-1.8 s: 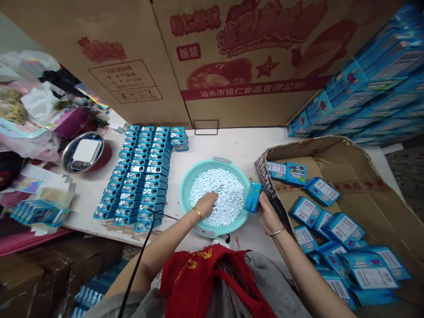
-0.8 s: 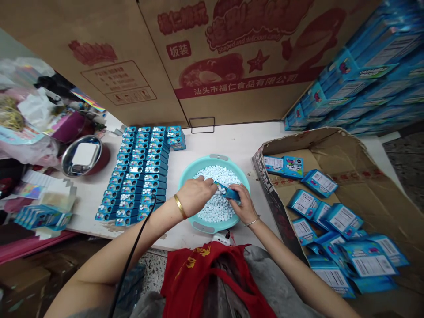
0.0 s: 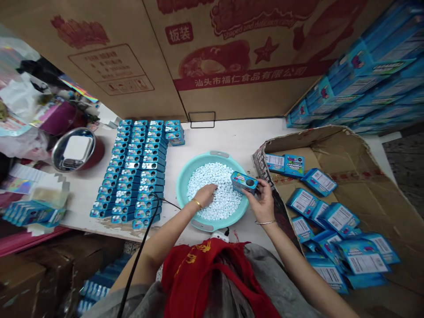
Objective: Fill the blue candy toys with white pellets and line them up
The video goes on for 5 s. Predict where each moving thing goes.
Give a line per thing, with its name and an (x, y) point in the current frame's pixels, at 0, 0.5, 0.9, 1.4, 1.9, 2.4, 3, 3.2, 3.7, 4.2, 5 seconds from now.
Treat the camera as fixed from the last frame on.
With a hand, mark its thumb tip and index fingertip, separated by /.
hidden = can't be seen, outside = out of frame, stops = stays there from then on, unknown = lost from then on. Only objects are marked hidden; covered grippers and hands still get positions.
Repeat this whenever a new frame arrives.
metal scoop: (217, 187) (216, 191) (223, 188) (214, 185) (216, 195) (226, 189) (213, 183) (218, 191) (221, 189) (214, 186) (181, 139)
blue candy toy box: (244, 183) (232, 188) (229, 191) (242, 182) (242, 185) (230, 192) (239, 183) (241, 181) (230, 188) (227, 189) (176, 141)
blue candy toy box: (294, 166) (294, 166) (294, 166) (294, 166) (294, 166) (294, 166) (294, 166) (294, 166) (294, 166) (294, 166) (308, 164)
left hand: (211, 195)/(217, 189) (207, 197)/(211, 191) (214, 194)/(214, 195) (208, 190)/(215, 186) (210, 201)/(214, 195) (216, 197)/(221, 194) (207, 188)/(213, 186) (214, 198)/(220, 194) (208, 195)/(214, 191) (204, 189)/(208, 189) (176, 145)/(176, 141)
right hand: (244, 191)/(254, 181) (240, 195)/(238, 185) (234, 198)/(231, 187) (244, 191)/(249, 182) (246, 193)/(247, 184) (235, 199)/(231, 188) (243, 191)/(244, 182) (243, 189)/(247, 180) (239, 195)/(235, 185) (235, 197)/(231, 185) unknown

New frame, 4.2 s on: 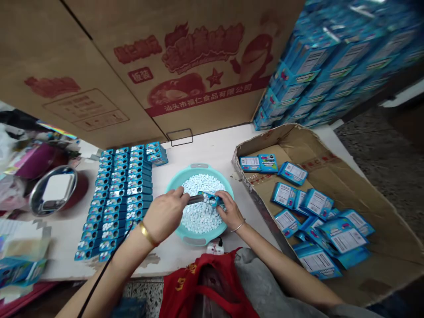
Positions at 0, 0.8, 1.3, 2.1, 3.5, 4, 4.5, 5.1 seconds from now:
metal scoop: (195, 200) (164, 160) (181, 182) (203, 203) (205, 203) (202, 202) (195, 194) (212, 205)
blue candy toy box: (211, 200) (160, 163) stops
blue candy toy box: (268, 163) (279, 161) (286, 161) (235, 195) (228, 191) (217, 198) (218, 198) (229, 190)
left hand: (185, 205)/(190, 204) (160, 167)/(160, 163) (171, 186)/(175, 183) (198, 211)/(201, 204) (204, 210)/(209, 203) (193, 209)/(198, 204) (183, 200)/(187, 198) (206, 211)/(209, 204)

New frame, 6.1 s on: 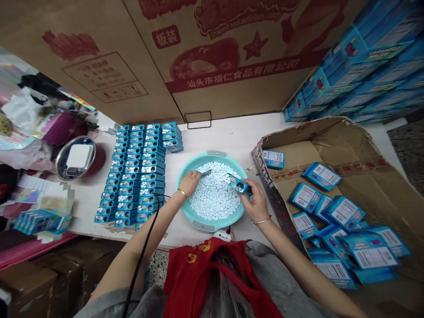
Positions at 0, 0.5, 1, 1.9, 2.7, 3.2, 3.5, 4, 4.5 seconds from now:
metal scoop: (205, 174) (221, 192) (218, 190) (209, 155) (183, 146) (200, 205) (216, 192) (213, 185) (221, 188)
blue candy toy box: (238, 185) (246, 181) (226, 192) (208, 158) (180, 149) (176, 154) stops
blue candy toy box: (274, 159) (274, 159) (274, 159) (273, 153) (296, 162) (264, 189) (257, 189) (247, 188) (232, 193)
left hand: (197, 180)/(201, 179) (215, 199)/(220, 192) (206, 197)/(213, 193) (199, 167)/(200, 160) (180, 154)/(179, 148) (194, 212)/(195, 210) (218, 196)/(218, 194) (205, 193)/(206, 187) (210, 195)/(213, 193)
right hand: (242, 192)/(242, 182) (247, 189)/(252, 179) (235, 199)/(230, 188) (269, 161)/(270, 147) (301, 165)/(304, 149) (276, 186)/(272, 179) (264, 194)/(262, 185) (248, 199)/(254, 189) (239, 201)/(236, 191)

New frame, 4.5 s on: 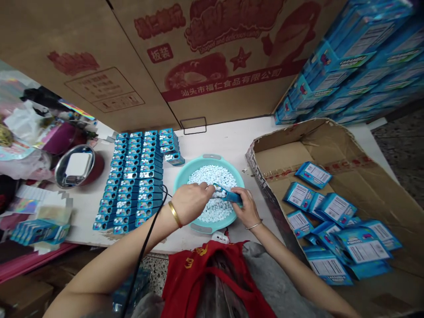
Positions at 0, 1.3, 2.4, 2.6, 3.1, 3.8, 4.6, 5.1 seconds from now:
metal scoop: (216, 189) (212, 196) (217, 195) (211, 198) (217, 193) (214, 199) (212, 190) (215, 176)
blue candy toy box: (229, 194) (229, 191) (237, 186) (235, 188) (226, 193) (235, 184) (223, 198) (216, 181)
left hand: (206, 196)/(209, 194) (203, 202)/(207, 196) (211, 202)/(214, 196) (204, 202)/(208, 195) (207, 200)/(208, 201) (212, 206)/(214, 200) (201, 201)/(202, 193) (206, 185)/(208, 180)
right hand: (235, 201)/(232, 192) (238, 200)/(233, 188) (241, 194)/(242, 184) (241, 196)/(239, 185) (233, 201)/(229, 190) (238, 194)/(240, 185) (229, 203)/(224, 192) (286, 165)/(292, 157)

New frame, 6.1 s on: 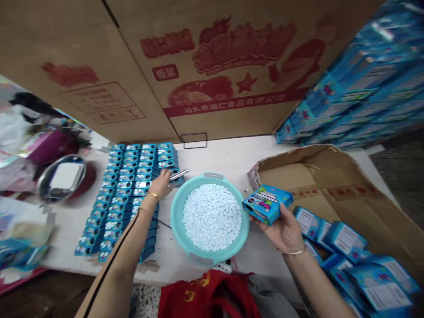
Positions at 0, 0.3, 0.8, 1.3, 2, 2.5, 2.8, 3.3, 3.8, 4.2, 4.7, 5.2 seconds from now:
metal scoop: (178, 175) (181, 171) (189, 199) (210, 213) (214, 225) (222, 227) (198, 204) (222, 224) (220, 226) (223, 226) (219, 221) (214, 230)
blue candy toy box: (268, 204) (243, 212) (257, 213) (252, 221) (241, 223) (232, 224) (237, 220) (248, 215) (234, 224) (233, 223) (245, 216) (237, 221)
left hand: (175, 184)/(173, 173) (173, 184)/(176, 171) (182, 207)/(185, 200) (204, 221)/(212, 216) (203, 235)/(209, 226) (211, 237)/(212, 238) (189, 209)/(192, 206) (215, 232)/(218, 224) (208, 233)/(212, 227) (211, 233)/(212, 232) (215, 230)/(220, 224) (206, 238)/(210, 228)
right hand: (278, 202)/(263, 194) (260, 200)/(242, 196) (282, 211)/(259, 201) (260, 228)/(258, 217) (249, 231)/(246, 219) (241, 232)/(237, 220) (246, 229)/(243, 217) (251, 224)/(255, 213) (245, 232)/(238, 219) (243, 231)/(237, 218) (247, 225)/(250, 213) (247, 231)/(241, 217)

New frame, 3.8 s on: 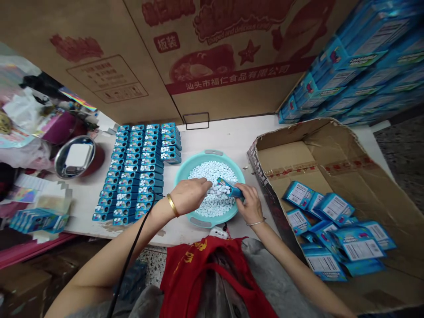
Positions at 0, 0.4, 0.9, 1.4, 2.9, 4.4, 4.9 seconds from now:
metal scoop: (216, 188) (218, 187) (217, 193) (211, 192) (214, 192) (166, 156) (187, 165)
blue candy toy box: (230, 189) (229, 189) (240, 183) (232, 188) (231, 189) (165, 162) (168, 162)
blue candy toy box: (298, 193) (298, 193) (298, 193) (298, 193) (298, 193) (296, 169) (270, 176)
left hand: (205, 193)/(209, 190) (207, 192)/(209, 193) (213, 200)/(218, 196) (204, 198)/(208, 192) (204, 198)/(208, 192) (161, 166)/(158, 163) (182, 173)/(182, 169)
right hand: (239, 197)/(233, 186) (238, 197)/(233, 186) (242, 192)/(245, 182) (241, 197)/(237, 185) (239, 198)/(235, 186) (292, 169)/(305, 160) (304, 173)/(260, 161)

